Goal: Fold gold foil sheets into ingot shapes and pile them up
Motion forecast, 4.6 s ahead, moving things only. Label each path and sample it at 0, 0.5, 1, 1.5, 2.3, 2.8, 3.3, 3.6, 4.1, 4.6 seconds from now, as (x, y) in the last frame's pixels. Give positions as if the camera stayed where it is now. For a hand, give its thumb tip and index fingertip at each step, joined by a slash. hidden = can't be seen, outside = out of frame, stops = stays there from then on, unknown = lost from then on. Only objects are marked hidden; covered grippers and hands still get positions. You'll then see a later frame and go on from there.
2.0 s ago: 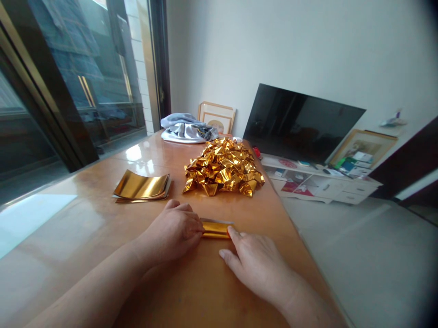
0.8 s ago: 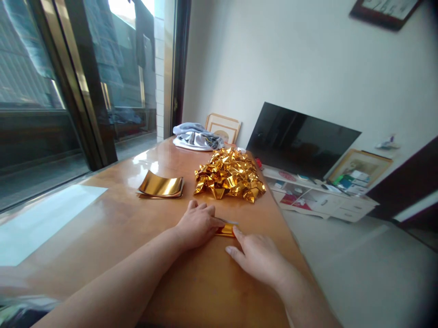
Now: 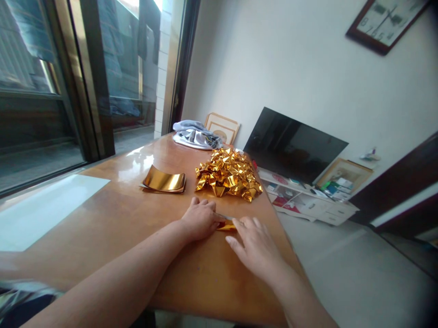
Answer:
left hand: (222, 223)/(225, 222) (222, 222)/(226, 223) (222, 223)/(223, 223) (222, 223)/(225, 222) (212, 221)/(221, 222) (212, 223)/(222, 222) (210, 224)/(219, 224) (211, 225)/(217, 226) (211, 224)/(215, 227) (215, 222)/(215, 226)
right hand: (231, 237)/(233, 222) (227, 250)/(230, 232) (238, 238)/(236, 225) (235, 224)/(233, 227) (222, 227)/(229, 225) (213, 226)/(227, 224) (225, 232)/(231, 228) (235, 234)/(241, 230) (243, 235)/(246, 231) (237, 229)/(233, 226)

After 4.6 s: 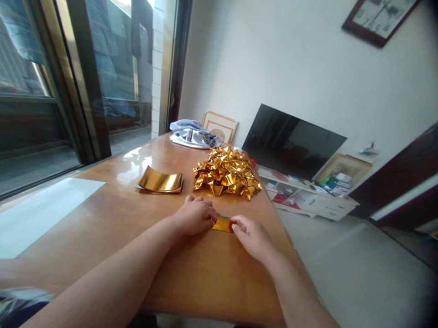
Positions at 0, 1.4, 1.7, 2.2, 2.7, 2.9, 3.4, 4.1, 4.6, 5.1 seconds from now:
folded gold foil sheet: (221, 223) (222, 225) (223, 225) (220, 225) (222, 224) (222, 223) (226, 213) (228, 223) (222, 226) (221, 230)
left hand: (213, 222)/(214, 225) (213, 217)/(214, 221) (216, 218)/(213, 220) (215, 216)/(213, 217) (209, 221)/(208, 223) (211, 218)/(212, 219) (216, 212)/(216, 211) (220, 222)/(218, 214) (212, 224)/(213, 223) (216, 226)/(217, 228)
right hand: (236, 228)/(232, 225) (237, 227)/(237, 219) (238, 227)/(235, 228) (237, 223)/(236, 228) (236, 223)/(235, 227) (237, 222)/(235, 226) (241, 212)/(237, 215) (240, 214)/(237, 215) (234, 225)/(232, 232) (230, 233)/(221, 231)

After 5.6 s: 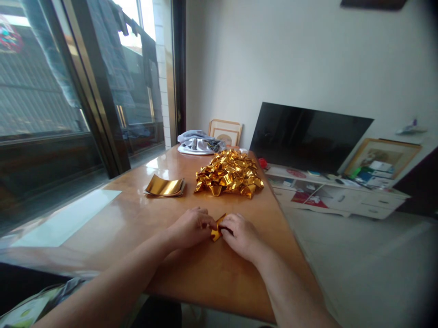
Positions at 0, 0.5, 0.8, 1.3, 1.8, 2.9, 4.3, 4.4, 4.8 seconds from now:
left hand: (210, 228)/(216, 231) (208, 232)/(212, 231) (208, 232)/(213, 231) (208, 229)/(213, 230) (211, 238)/(212, 229) (203, 228)/(208, 231) (208, 227)/(204, 230) stops
right hand: (224, 230)/(218, 230) (222, 231)/(219, 225) (228, 225)/(228, 222) (223, 237)/(221, 230) (223, 235)/(223, 231) (219, 230)/(221, 234) (221, 226)/(225, 232) stops

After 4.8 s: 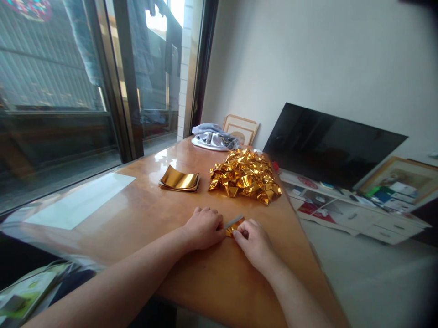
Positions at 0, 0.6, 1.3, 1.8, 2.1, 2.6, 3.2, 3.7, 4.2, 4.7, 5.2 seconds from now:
left hand: (224, 230)/(218, 232) (223, 223)/(218, 231) (226, 228)/(228, 229) (227, 230)/(234, 232) (227, 231)/(234, 231) (227, 231)/(233, 231) (228, 231)/(234, 230) (227, 231)/(234, 232) stops
right hand: (236, 232)/(241, 238) (236, 232)/(241, 237) (237, 232)/(241, 237) (239, 233)/(242, 236) (248, 234)/(247, 237) (236, 247)/(229, 235) (243, 251)/(238, 241) (245, 235)/(245, 234) (236, 237)/(240, 238) (230, 237)/(234, 239) (227, 237)/(232, 239)

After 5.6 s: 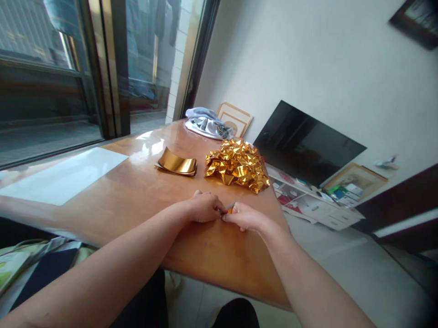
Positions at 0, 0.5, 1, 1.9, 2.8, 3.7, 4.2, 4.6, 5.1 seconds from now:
left hand: (218, 214)/(228, 217) (218, 213)/(227, 216) (222, 214)/(226, 216) (219, 206)/(221, 203) (224, 213)/(229, 209) (226, 213)/(224, 216) (227, 212)/(225, 214) (217, 206)/(226, 202) (224, 208)/(228, 211)
right hand: (225, 222)/(226, 222) (238, 224)/(242, 223) (239, 206)/(237, 200) (240, 207)/(241, 205) (237, 210)/(237, 204) (240, 220)/(235, 218) (232, 216)/(234, 218) (231, 215)/(235, 220) (235, 212)/(239, 219)

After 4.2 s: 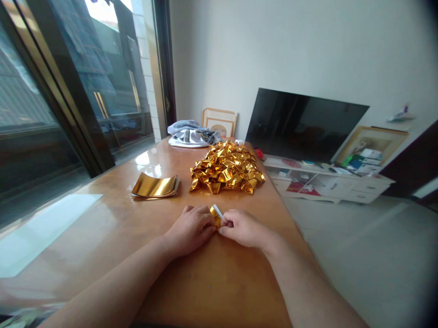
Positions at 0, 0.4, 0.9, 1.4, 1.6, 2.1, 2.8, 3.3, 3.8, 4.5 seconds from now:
left hand: (214, 229)/(213, 232) (204, 224)/(213, 217) (211, 224)/(216, 226) (212, 223)/(217, 225) (212, 223)/(219, 226) (214, 225)/(220, 226) (213, 225)/(220, 227) stops
right hand: (223, 231)/(225, 232) (223, 228)/(229, 233) (227, 225)/(233, 232) (226, 230)/(231, 231) (226, 229)/(233, 232) (229, 228)/(232, 230) (232, 229)/(227, 231) (231, 235)/(230, 236) (225, 222)/(221, 226) (224, 224)/(224, 226)

